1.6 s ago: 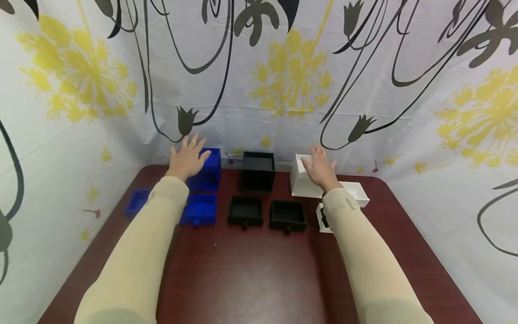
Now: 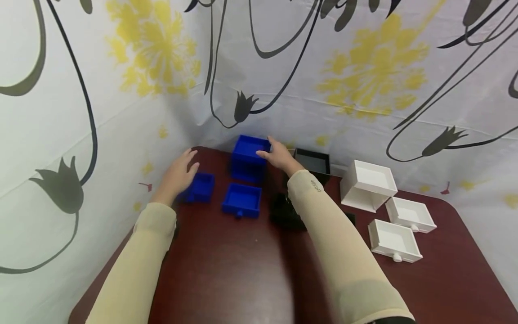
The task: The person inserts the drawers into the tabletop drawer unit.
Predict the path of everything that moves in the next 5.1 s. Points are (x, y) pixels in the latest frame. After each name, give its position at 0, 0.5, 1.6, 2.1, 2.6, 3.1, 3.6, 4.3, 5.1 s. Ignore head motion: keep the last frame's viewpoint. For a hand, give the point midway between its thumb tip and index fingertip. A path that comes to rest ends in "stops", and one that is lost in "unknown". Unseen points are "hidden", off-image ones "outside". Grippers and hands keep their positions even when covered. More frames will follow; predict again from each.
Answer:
blue drawer with knob: (242, 200) (242, 200) (242, 200) (242, 200) (243, 197) (244, 196) (243, 195) (243, 193) (243, 187)
left hand: (202, 155) (205, 172) (236, 211) (240, 213) (243, 211) (247, 210) (246, 210) (245, 205) (245, 199)

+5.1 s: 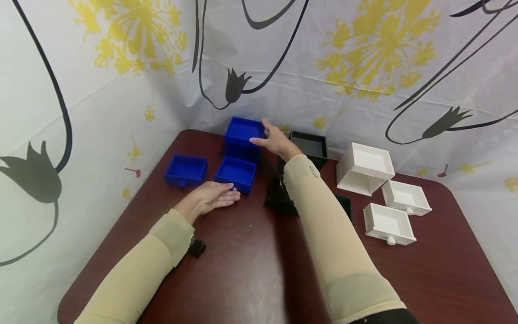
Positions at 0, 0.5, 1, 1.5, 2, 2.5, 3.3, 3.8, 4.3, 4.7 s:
blue drawer with knob: (236, 174) (236, 170) (238, 168) stops
left hand: (238, 187) (239, 183) (241, 180) (241, 178) stops

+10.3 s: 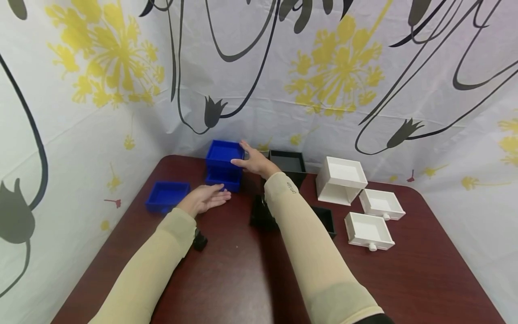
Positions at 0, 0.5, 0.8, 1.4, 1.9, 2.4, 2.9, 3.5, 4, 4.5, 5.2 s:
left hand: (229, 187) (228, 187) (228, 186) (229, 185) (229, 183) (228, 183) (229, 183) (229, 183) (229, 181) (226, 186) (199, 205)

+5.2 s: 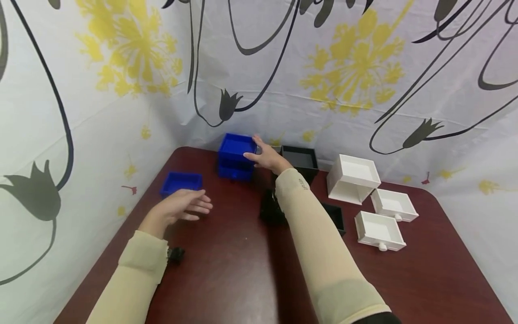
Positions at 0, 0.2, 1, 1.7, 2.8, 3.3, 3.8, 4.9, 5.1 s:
blue drawer with knob: (181, 185) (181, 185) (181, 185) (183, 185) (182, 185) (192, 182) (218, 175) (232, 171) (233, 172)
left hand: (211, 197) (196, 200) (180, 197) (185, 193) (182, 195) (193, 192) (219, 187) (236, 184) (237, 183)

